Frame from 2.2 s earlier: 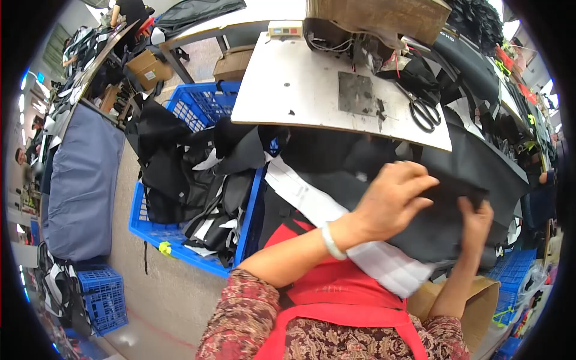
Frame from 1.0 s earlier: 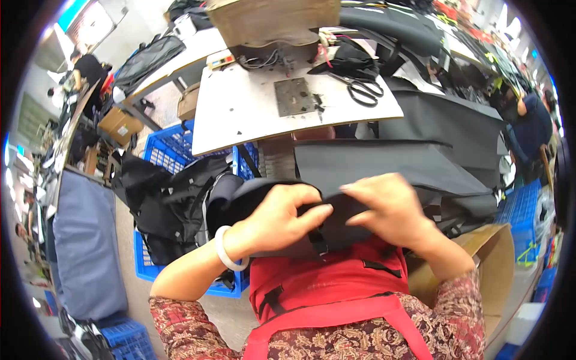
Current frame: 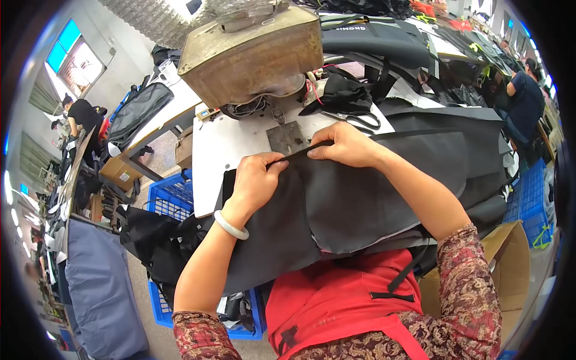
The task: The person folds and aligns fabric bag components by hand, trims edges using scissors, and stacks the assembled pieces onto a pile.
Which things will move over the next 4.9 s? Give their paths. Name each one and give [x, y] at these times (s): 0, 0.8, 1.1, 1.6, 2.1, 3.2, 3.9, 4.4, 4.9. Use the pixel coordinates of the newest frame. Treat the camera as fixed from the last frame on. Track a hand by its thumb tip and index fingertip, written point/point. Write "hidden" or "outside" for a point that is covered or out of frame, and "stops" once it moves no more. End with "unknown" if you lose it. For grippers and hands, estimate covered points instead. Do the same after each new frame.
black fabric bag panel with white lining: [373, 198] [369, 176] [372, 175] [403, 191] [466, 126] [442, 135] stops
black fabric bag panel with white lining: [265, 234] [265, 205] [269, 205] [288, 271] [253, 280] [254, 300] [262, 247] [278, 205] [291, 249]
left hand: [281, 163]/[280, 159] [281, 135]/[278, 132] [277, 133]/[274, 132] [294, 250]/[290, 246] [292, 256]/[292, 249] [293, 280]/[290, 271] [264, 163]/[262, 159] [270, 129]/[269, 127] [235, 241]/[232, 236]
right hand: [314, 157]/[318, 152] [305, 125]/[310, 124] [308, 122]/[310, 120] [406, 178]/[410, 163] [527, 91]/[526, 97] [287, 255]/[284, 251] [274, 197]/[265, 195] [280, 152]/[273, 155] [351, 197]/[347, 197]

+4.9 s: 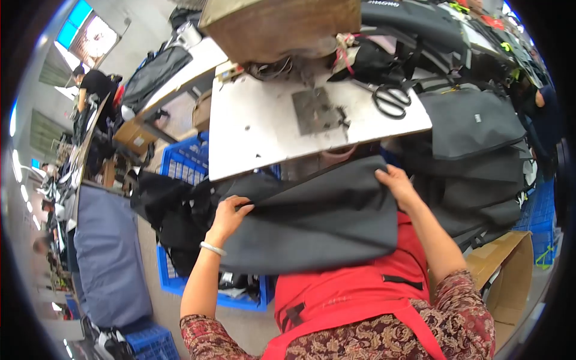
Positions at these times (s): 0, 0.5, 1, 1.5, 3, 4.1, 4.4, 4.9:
black fabric bag panel with white lining: [311, 220] [295, 222] [284, 217] [301, 241] [325, 157] [326, 164] [329, 164] [326, 191]
left hand: [250, 208]/[247, 202] [235, 226]/[243, 209] [216, 232]/[217, 227] [295, 221]/[292, 221] [301, 95]/[305, 97] [310, 99]/[311, 101] [307, 95]/[311, 97] [331, 140]/[333, 140]
right hand: [376, 172]/[371, 172] [358, 183]/[353, 176] [339, 187]/[337, 172] [320, 228]/[323, 221] [324, 94]/[322, 96] [321, 93]/[317, 98] [320, 89]/[316, 95] [345, 128]/[333, 126]

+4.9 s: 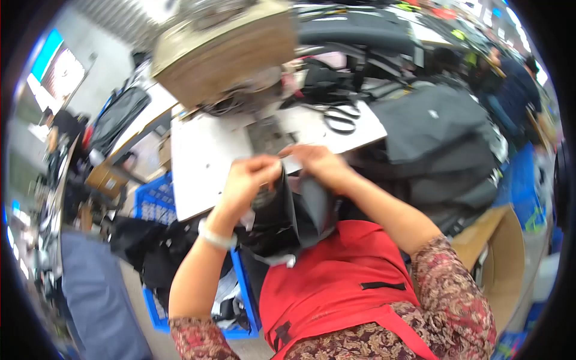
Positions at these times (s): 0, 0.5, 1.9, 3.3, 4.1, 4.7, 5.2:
black fabric bag panel with white lining: [288, 216] [479, 175] [439, 151] [436, 147] [436, 147] [437, 146] [415, 151]
left hand: [279, 170]/[282, 170] [263, 242]/[269, 240] [316, 269]/[317, 268] [317, 266]/[319, 265] [316, 266]/[317, 265] [316, 266]/[317, 265] [316, 262]/[318, 260]
right hand: [292, 156]/[282, 155] [506, 77]/[496, 85] [422, 212]/[424, 214] [472, 207]/[473, 202] [458, 251]/[453, 233] [442, 176]/[435, 153] [407, 198]/[399, 184]

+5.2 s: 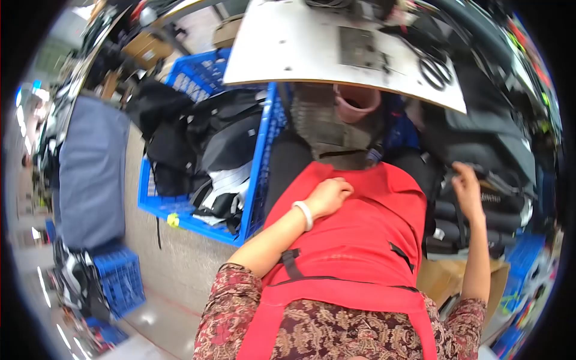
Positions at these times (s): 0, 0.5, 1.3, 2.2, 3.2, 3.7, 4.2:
black bag panel with grey stripes and straps: [230, 153] [230, 153] [216, 162] [222, 176] [327, 190] [328, 182] [319, 180]
left hand: [348, 192]/[350, 191] [217, 186]/[202, 177] [234, 169]/[231, 171] [298, 231]/[297, 224] [382, 291]/[375, 276] [402, 261]/[402, 247] [248, 127]/[239, 105]
right hand: [456, 181]/[455, 165] [402, 160]/[399, 157] [388, 155]/[385, 152] [272, 201]/[274, 202] [517, 146]/[520, 163] [309, 121]/[323, 109] [263, 169]/[266, 160]

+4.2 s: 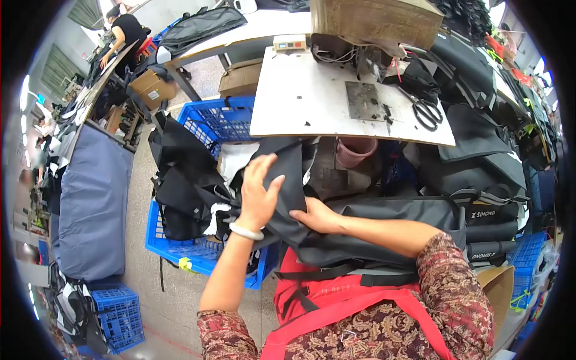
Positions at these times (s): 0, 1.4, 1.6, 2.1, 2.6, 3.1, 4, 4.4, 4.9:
black bag panel with grey stripes and straps: [342, 220] [394, 202] [385, 197] [374, 175] [375, 175] [349, 204] [332, 211] [363, 205] [403, 192]
left hand: [280, 177]/[273, 157] [374, 147]/[372, 141] [381, 113]/[379, 108] [365, 85]/[363, 80] [369, 91]/[365, 87] [258, 169]/[254, 165] [266, 161]/[283, 154] [363, 178]/[358, 179] [409, 149]/[401, 154]
right hand: [290, 214]/[290, 207] [384, 167]/[372, 163] [373, 135]/[365, 135] [377, 114]/[368, 112] [379, 118]/[370, 117] [394, 173]/[393, 169] [359, 214]/[361, 207] [408, 195]/[398, 184] [436, 153]/[433, 162]

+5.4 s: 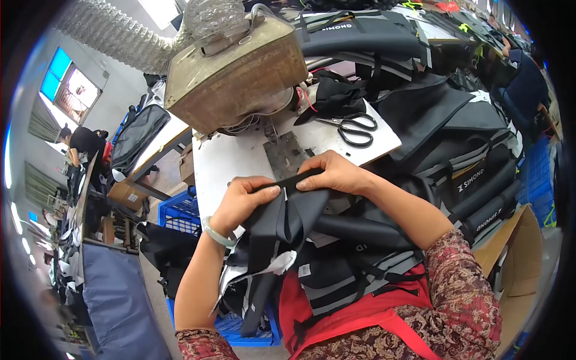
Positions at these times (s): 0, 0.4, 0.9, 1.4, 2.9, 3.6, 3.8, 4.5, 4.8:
black bag panel with grey stripes and straps: [320, 234] [315, 216] [315, 212] [311, 209] [310, 266] [319, 272] [322, 271] [319, 230] [316, 233]
black-handled scissors: [348, 127] [348, 127] [348, 127] [348, 127] [331, 186] [319, 222] [319, 220] [342, 128] [342, 130]
left hand: [278, 190]/[280, 190] [273, 163]/[276, 162] [269, 157]/[275, 158] [269, 154]/[274, 154] [299, 233]/[301, 229] [273, 214]/[273, 206] [279, 210]/[279, 204] [266, 152]/[263, 149] [273, 151]/[271, 147]
right hand: [300, 190]/[299, 184] [295, 163]/[294, 162] [293, 155]/[292, 156] [291, 152]/[292, 153] [331, 215]/[326, 200] [324, 250]/[322, 216] [320, 244]/[322, 218] [351, 136]/[349, 127] [353, 135]/[349, 126]

